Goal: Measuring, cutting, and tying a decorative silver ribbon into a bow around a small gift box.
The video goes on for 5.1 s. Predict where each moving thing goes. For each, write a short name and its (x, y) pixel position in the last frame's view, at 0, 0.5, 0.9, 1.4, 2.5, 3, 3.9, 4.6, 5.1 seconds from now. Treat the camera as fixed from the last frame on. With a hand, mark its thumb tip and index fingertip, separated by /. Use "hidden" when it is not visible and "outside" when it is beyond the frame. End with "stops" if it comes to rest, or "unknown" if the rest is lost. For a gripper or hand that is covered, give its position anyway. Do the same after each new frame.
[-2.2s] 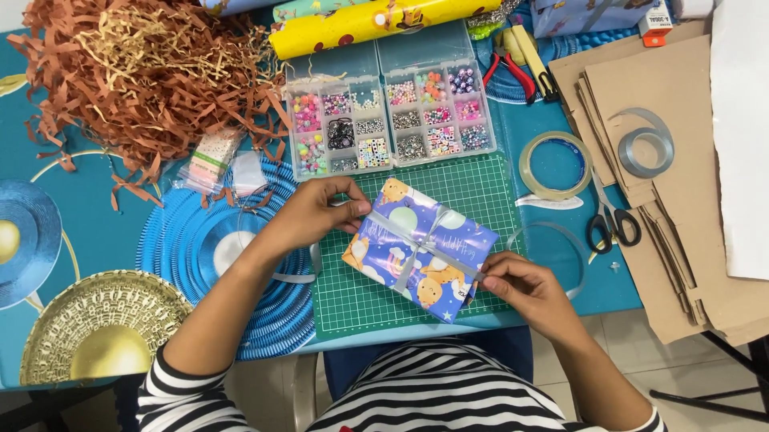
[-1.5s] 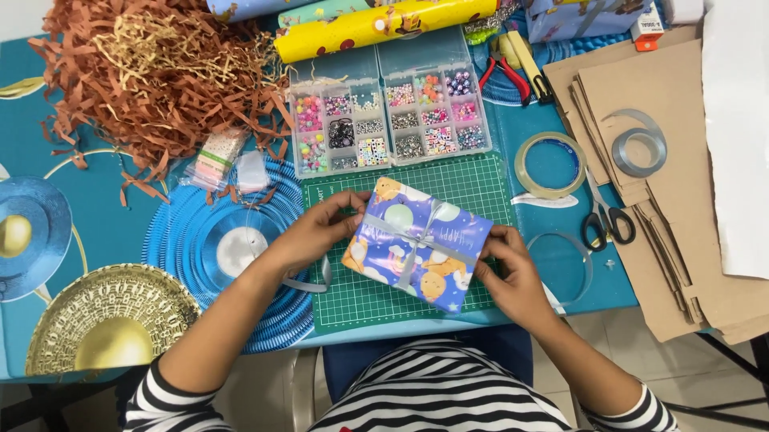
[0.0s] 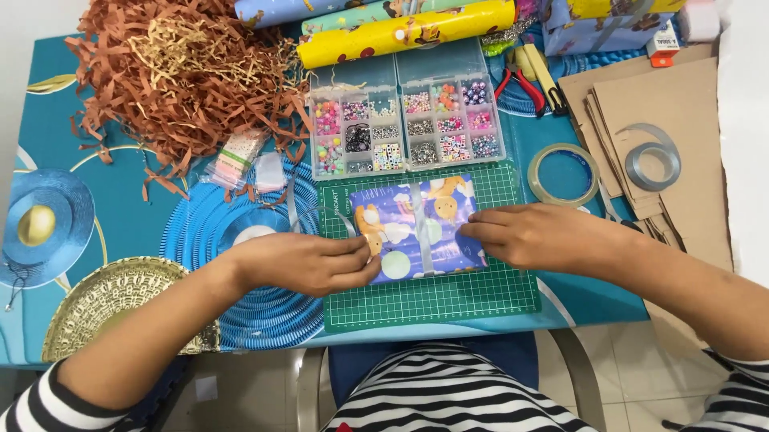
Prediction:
small gift box in purple-blue patterned paper: (417, 228) (420, 231) (419, 240) (425, 243) (426, 247) (431, 250) (434, 250) (434, 246) (434, 237)
length of silver ribbon: (419, 226) (421, 227) (424, 239) (421, 226) (428, 207) (431, 206) (403, 224) (382, 199) (431, 208)
left hand: (354, 265)/(365, 256) (363, 265)/(362, 266) (358, 267)/(356, 269) (377, 229)/(370, 230) (415, 224)/(417, 202) (416, 207)/(417, 208) (420, 219)/(412, 214) (435, 211)/(433, 212) (436, 204)/(435, 203)
right hand: (497, 236)/(487, 237) (466, 236)/(465, 229) (434, 253)/(431, 234) (433, 257)/(422, 242) (437, 213)/(428, 194) (429, 214)/(422, 194) (402, 218)/(388, 199) (376, 207)/(372, 192) (477, 189)/(485, 184)

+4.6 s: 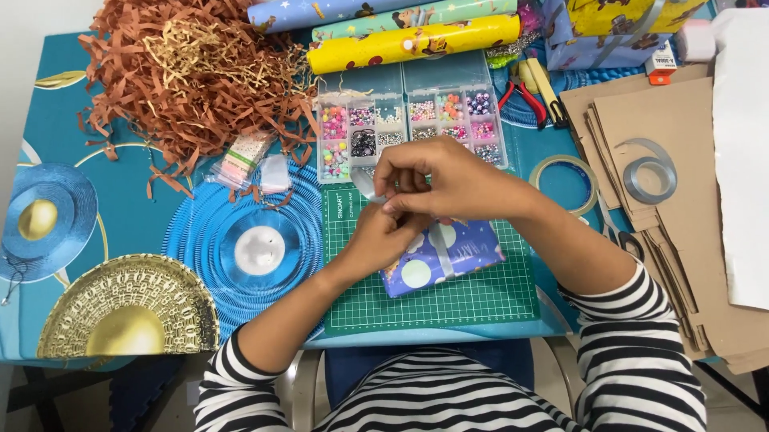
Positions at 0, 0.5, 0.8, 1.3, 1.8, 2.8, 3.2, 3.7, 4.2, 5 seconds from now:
small gift box in purple-blue patterned paper: (441, 250) (440, 241) (432, 237) (435, 242) (427, 254) (419, 230) (424, 228) (426, 241) (427, 247) (428, 249)
length of silver ribbon: (390, 202) (437, 212) (434, 220) (435, 229) (438, 230) (429, 236) (426, 227) (426, 239) (425, 247) (425, 252)
left hand: (442, 215)/(439, 217) (443, 208)/(442, 208) (428, 215)/(430, 212) (443, 225)/(440, 212) (434, 221)/(438, 226) (403, 260)/(411, 265) (413, 257)/(422, 256) (403, 267)/(410, 268) (391, 266)/(406, 266) (426, 294)/(410, 284)
right hand: (385, 209)/(382, 194) (484, 195)/(491, 191) (444, 265)/(455, 261) (462, 221)/(455, 224) (444, 232)/(433, 218) (442, 224)/(440, 215) (451, 175)/(445, 171) (449, 190)/(448, 190) (453, 193)/(455, 197) (450, 206)/(447, 187)

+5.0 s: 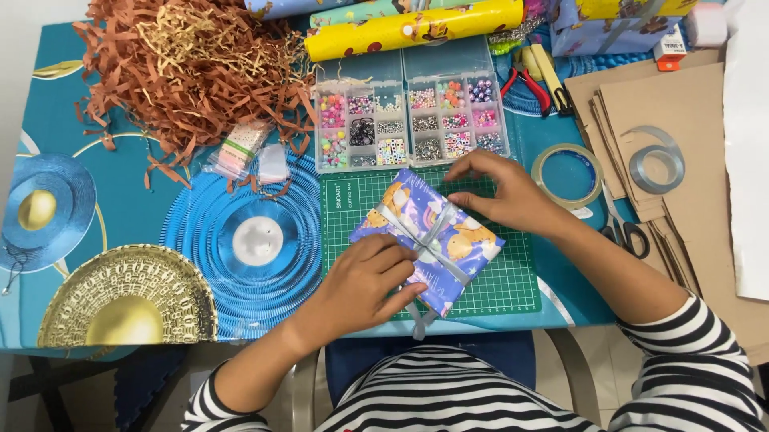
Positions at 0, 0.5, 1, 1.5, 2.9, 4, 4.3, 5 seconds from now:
small gift box in purple-blue patterned paper: (428, 241) (429, 241) (432, 230) (433, 227) (420, 220) (430, 234) (420, 224) (417, 219)
length of silver ribbon: (424, 245) (426, 245) (428, 231) (430, 229) (417, 220) (429, 234) (418, 225) (415, 220)
left hand: (425, 287)/(408, 277) (375, 282)/(406, 270) (375, 245)/(397, 245) (385, 238)/(399, 233) (368, 223)/(372, 225) (397, 255)/(392, 261) (399, 231)/(404, 234) (404, 218)/(404, 224)
right hand: (451, 197)/(448, 178) (461, 206)/(447, 204) (484, 193)/(471, 200) (476, 205)/(477, 210) (481, 207)/(482, 214) (476, 212)/(474, 215) (474, 213)/(474, 217) (481, 215)/(483, 219)

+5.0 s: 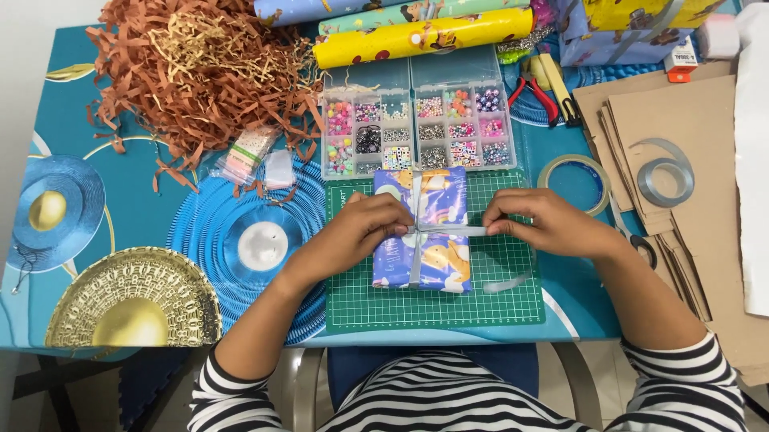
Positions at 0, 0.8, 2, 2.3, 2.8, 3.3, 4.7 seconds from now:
left hand: (408, 229)/(408, 235) (402, 222)/(409, 228) (421, 230)/(429, 234) (417, 232)/(431, 238) (417, 223)/(430, 222) (417, 229)/(433, 229) (413, 214)/(414, 210)
right hand: (486, 226)/(487, 230) (464, 225)/(466, 231) (458, 222)/(459, 232) (457, 223)/(459, 233) (457, 218)/(455, 227) (458, 218)/(456, 226) (431, 221)/(444, 192)

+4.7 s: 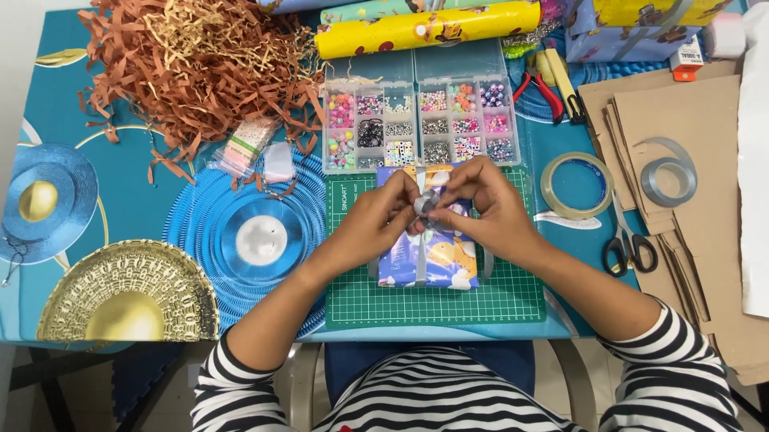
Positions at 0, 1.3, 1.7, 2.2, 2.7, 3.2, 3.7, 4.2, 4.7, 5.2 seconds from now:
left hand: (416, 210)/(417, 205) (416, 211)/(417, 205) (416, 226)/(419, 213) (426, 220)/(422, 226) (420, 222)/(413, 225) (405, 219)/(404, 227) (372, 215)/(375, 230) (380, 217)/(397, 209) (392, 256)/(405, 259) (379, 226)/(390, 190)
right hand: (434, 217)/(448, 187) (431, 225)/(433, 218) (435, 221)/(431, 215) (442, 203)/(423, 200) (435, 214)/(433, 213) (450, 206)/(451, 215) (470, 200)/(471, 206) (454, 219)/(447, 212) (457, 213)/(448, 208) (471, 218)/(469, 213)

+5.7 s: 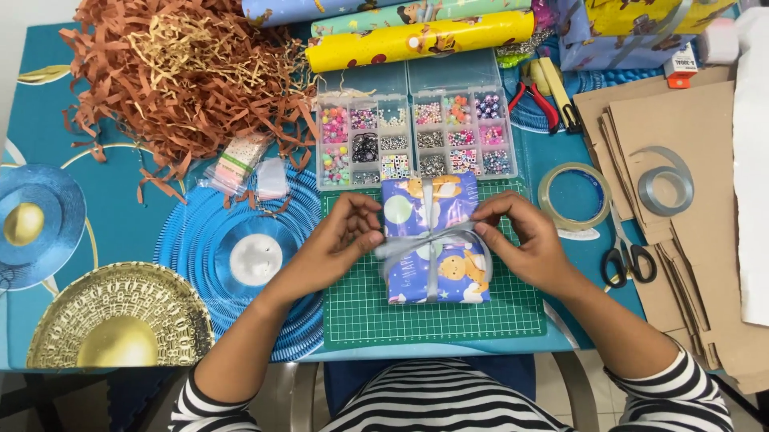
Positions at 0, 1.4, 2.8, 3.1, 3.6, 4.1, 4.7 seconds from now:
small gift box in purple-blue patterned paper: (435, 239) (438, 239) (423, 250) (421, 249) (423, 247) (418, 248) (537, 169)
length of silver ribbon: (431, 238) (434, 238) (428, 248) (428, 246) (427, 245) (425, 243) (552, 163)
left hand: (378, 236)/(376, 208) (357, 216)/(366, 184) (398, 219)/(399, 216) (389, 211)/(395, 208) (397, 203)/(397, 201) (347, 278)/(313, 234) (470, 262)/(412, 145)
right hand: (478, 226)/(475, 214) (496, 221)/(495, 193) (446, 298)/(447, 291) (454, 301)/(468, 281) (450, 303)/(478, 266) (505, 279)/(505, 217) (611, 235)/(628, 155)

